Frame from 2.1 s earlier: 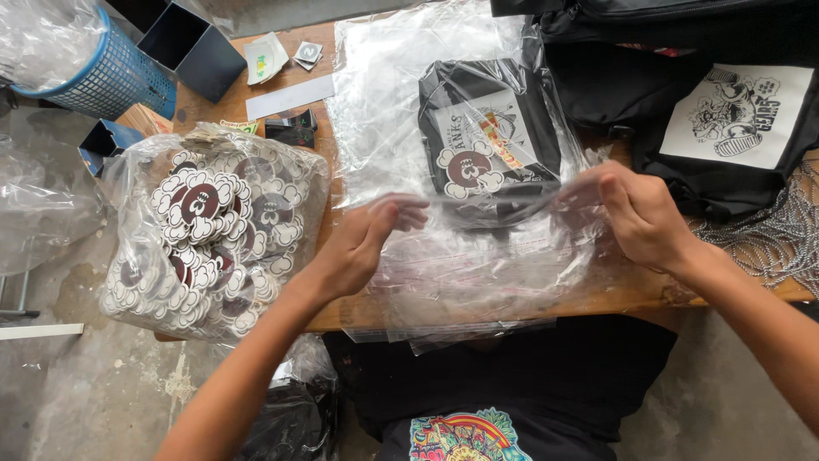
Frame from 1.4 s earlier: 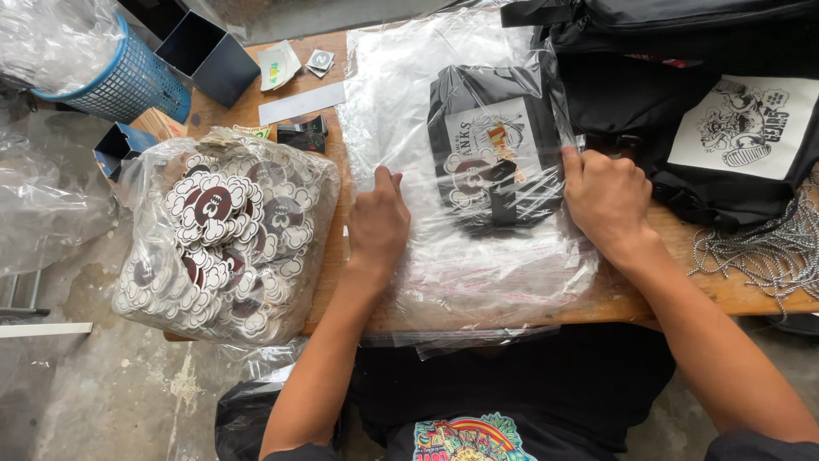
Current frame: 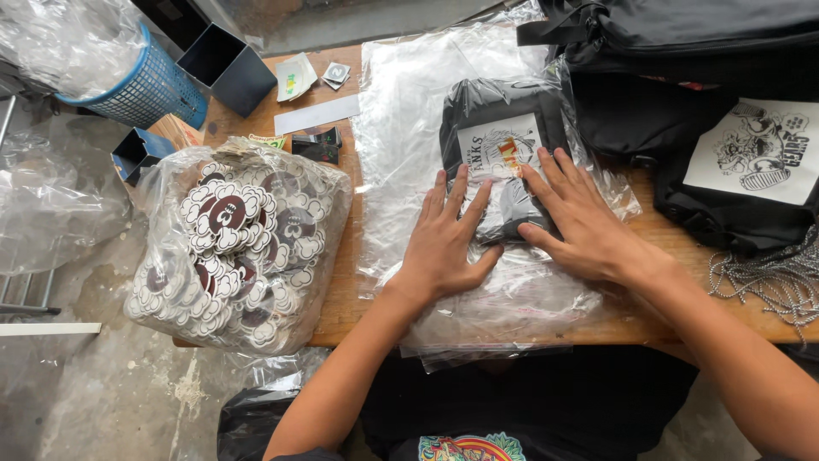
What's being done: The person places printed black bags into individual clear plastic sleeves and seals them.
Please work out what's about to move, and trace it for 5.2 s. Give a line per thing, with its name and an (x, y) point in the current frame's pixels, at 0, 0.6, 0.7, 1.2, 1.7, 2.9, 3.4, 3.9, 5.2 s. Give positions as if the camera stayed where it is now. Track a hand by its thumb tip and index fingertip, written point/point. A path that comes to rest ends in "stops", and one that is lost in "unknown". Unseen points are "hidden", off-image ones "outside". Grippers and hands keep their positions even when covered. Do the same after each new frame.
black pouch with white printed patch: (504, 156) (502, 162) (505, 162) (509, 67) (238, 305) (250, 445) (262, 433) (269, 428) (269, 428)
clear plastic sleeve: (507, 151) (507, 155) (509, 155) (501, 68) (263, 288) (261, 433) (271, 426) (270, 409) (270, 409)
clear plastic sleeve: hidden hidden hidden hidden hidden hidden hidden (384, 227) (524, 234)
left hand: (502, 255)/(490, 182) (477, 239)/(492, 186) (468, 234)/(492, 189) (334, 165)/(286, 121) (7, 439)/(32, 329) (245, 422)/(216, 407) (258, 412)/(229, 397) (202, 415)/(202, 393) (485, 195)/(396, 161)
right hand: (518, 230)/(522, 167) (523, 241)/(532, 155) (519, 248)/(533, 154) (543, 105)/(554, 86) (422, 258)/(402, 209) outside/(260, 425) (283, 460)/(266, 417) outside/(290, 454) (569, 212)/(560, 179)

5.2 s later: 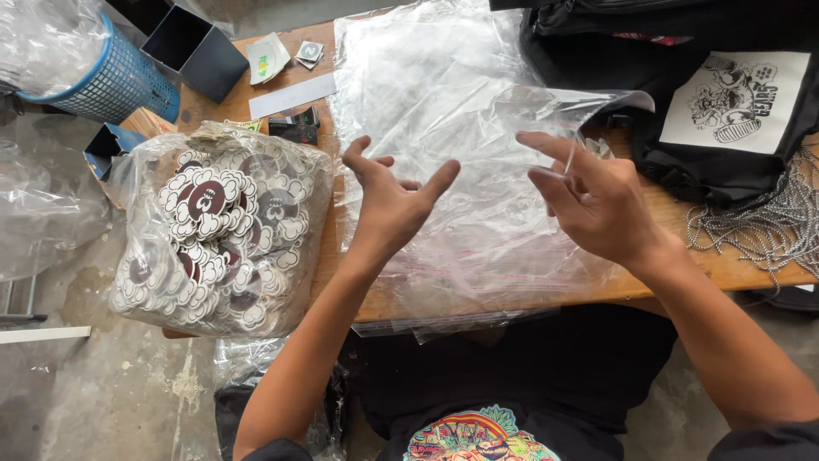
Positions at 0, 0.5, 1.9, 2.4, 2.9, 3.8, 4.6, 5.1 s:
clear plastic sleeve: (493, 199) (478, 206) (466, 185) stops
black pouch with colorful anime print: hidden hidden outside outside outside (452, 166) stops
black-and-white string: hidden hidden hidden hidden hidden hidden (791, 168) outside
left hand: (456, 165)/(367, 138) (413, 217)/(410, 195) (499, 152)/(466, 134) (658, 36)/outside outside (573, 216)/(561, 188) outside/(808, 201) outside
right hand: (537, 175)/(526, 142) (558, 108)/(526, 147) (654, 29)/(688, 40) outside outside (642, 183)/(650, 182) outside outside

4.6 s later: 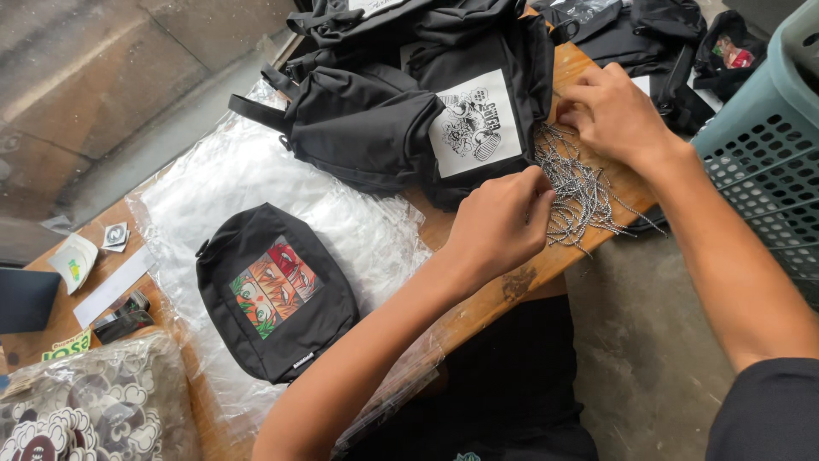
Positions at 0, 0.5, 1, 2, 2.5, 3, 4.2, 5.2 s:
black-and-white string: (553, 147) (530, 164) (349, 316) outside (10, 429) (184, 241) (260, 256) (279, 246)
skull-and-crossbones tag: hidden hidden outside outside outside (167, 336) (217, 278) (229, 278)
left hand: (550, 197)/(539, 201) (534, 171)/(534, 158) (303, 356)/(318, 367) outside outside (195, 317)/(184, 318) (246, 274)/(228, 297) (244, 283)/(224, 300)
right hand: (570, 111)/(564, 111) (541, 159)/(544, 157) (402, 312)/(379, 305) outside outside/(25, 445) (197, 245)/(210, 255) (266, 253)/(269, 254) (282, 251)/(271, 247)

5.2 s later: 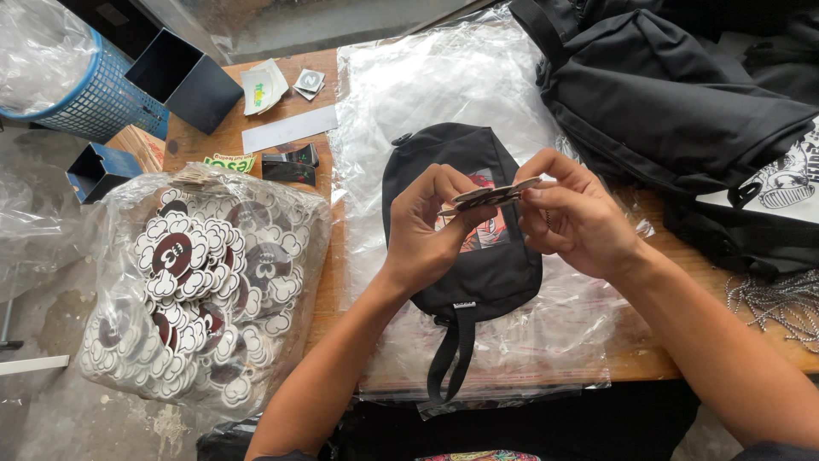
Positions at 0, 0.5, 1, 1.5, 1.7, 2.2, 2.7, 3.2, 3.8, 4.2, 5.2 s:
black-and-white string: (527, 187) (544, 178) (582, 188) (497, 322) (486, 337) (486, 342) (486, 349) (479, 337) (470, 330) (473, 329) (465, 340)
skull-and-crossbones tag: (493, 196) (510, 212) (541, 235) (562, 277) (562, 308) (562, 308) (534, 328) (524, 355) (493, 368) (493, 365) (483, 380)
left hand: (498, 209)/(463, 214) (511, 219)/(478, 222) (492, 244)/(502, 241) (446, 360)/(441, 352) (466, 354)/(457, 347) (466, 344)/(468, 345) (436, 343)/(445, 342) (456, 340)/(458, 336) (464, 338)/(466, 336) (470, 337)/(470, 335) (454, 335)/(466, 322)
right hand: (529, 194)/(516, 184) (564, 146)/(562, 141) (623, 129)/(619, 141) (507, 330)/(513, 321) (491, 347)/(496, 338) (483, 350)/(480, 346) (540, 345)/(524, 362) (511, 331)/(499, 323) (476, 324)/(473, 317) (483, 319)/(482, 313) (471, 333)/(470, 341)

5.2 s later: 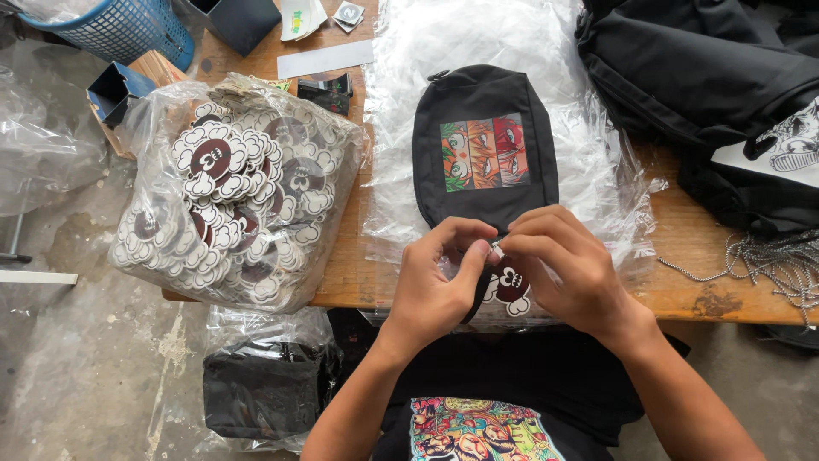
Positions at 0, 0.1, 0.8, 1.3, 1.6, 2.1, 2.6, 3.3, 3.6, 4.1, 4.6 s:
black-and-white string: (496, 247) (496, 247) (498, 262) (503, 266) (503, 260) (496, 267) (498, 270) (499, 273) (500, 267) (493, 269) (482, 274)
left hand: (485, 244)/(499, 232) (486, 244)/(503, 231) (486, 254)/(487, 261) (500, 272)/(503, 281) (497, 262)/(500, 268) (491, 264)/(494, 269) (490, 269)/(494, 274) (493, 273)/(495, 279) (483, 275)/(484, 278) (478, 272)/(481, 276) (465, 277)/(468, 275)
right hand: (504, 240)/(503, 246) (502, 239)/(500, 241) (509, 256)/(513, 257) (508, 264)/(513, 280) (513, 252)/(507, 272) (499, 264)/(501, 265) (501, 265)/(498, 270) (505, 266)/(506, 272) (516, 257)/(519, 263) (510, 262)/(510, 264) (516, 296)/(526, 248)

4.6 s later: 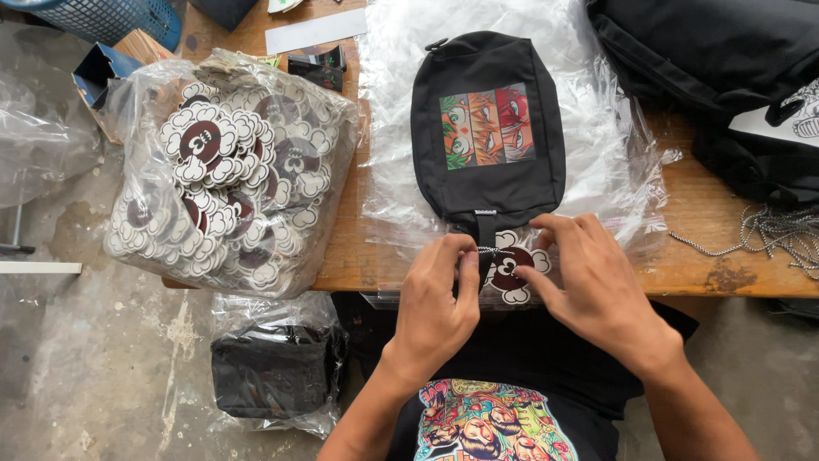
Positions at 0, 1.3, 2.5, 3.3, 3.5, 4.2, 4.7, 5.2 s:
clear plastic sleeve: (499, 149) (499, 149) (499, 143) (514, 136) (516, 135) (539, 119) (524, 81) (500, 93)
black pouch with colorful anime print: (488, 128) (502, 111) (728, 212) (658, 276) (633, 253) (566, 137) (538, 73) (501, 64)
black-and-white string: (489, 252) (508, 209) (782, 328) (746, 338) (732, 316) (581, 209) (547, 151) hidden
skull-and-crossbones tag: (513, 268) (500, 155) (745, 252) (689, 293) (663, 265) (562, 155) (534, 96) (496, 78)
left hand: (471, 256)/(475, 254) (511, 137)/(486, 152) (525, 174)/(519, 115) (491, 158)/(485, 162) (506, 165)/(496, 176) (544, 175)/(502, 160) (468, 165)/(493, 141) (419, 182)/(421, 166)
right hand: (524, 274)/(534, 224) (514, 130)/(586, 99) (790, 252)/outside (719, 287)/(725, 261) (693, 264)/(697, 237) (578, 145)/(597, 136) (549, 106)/(560, 90) (507, 115)/(509, 106)

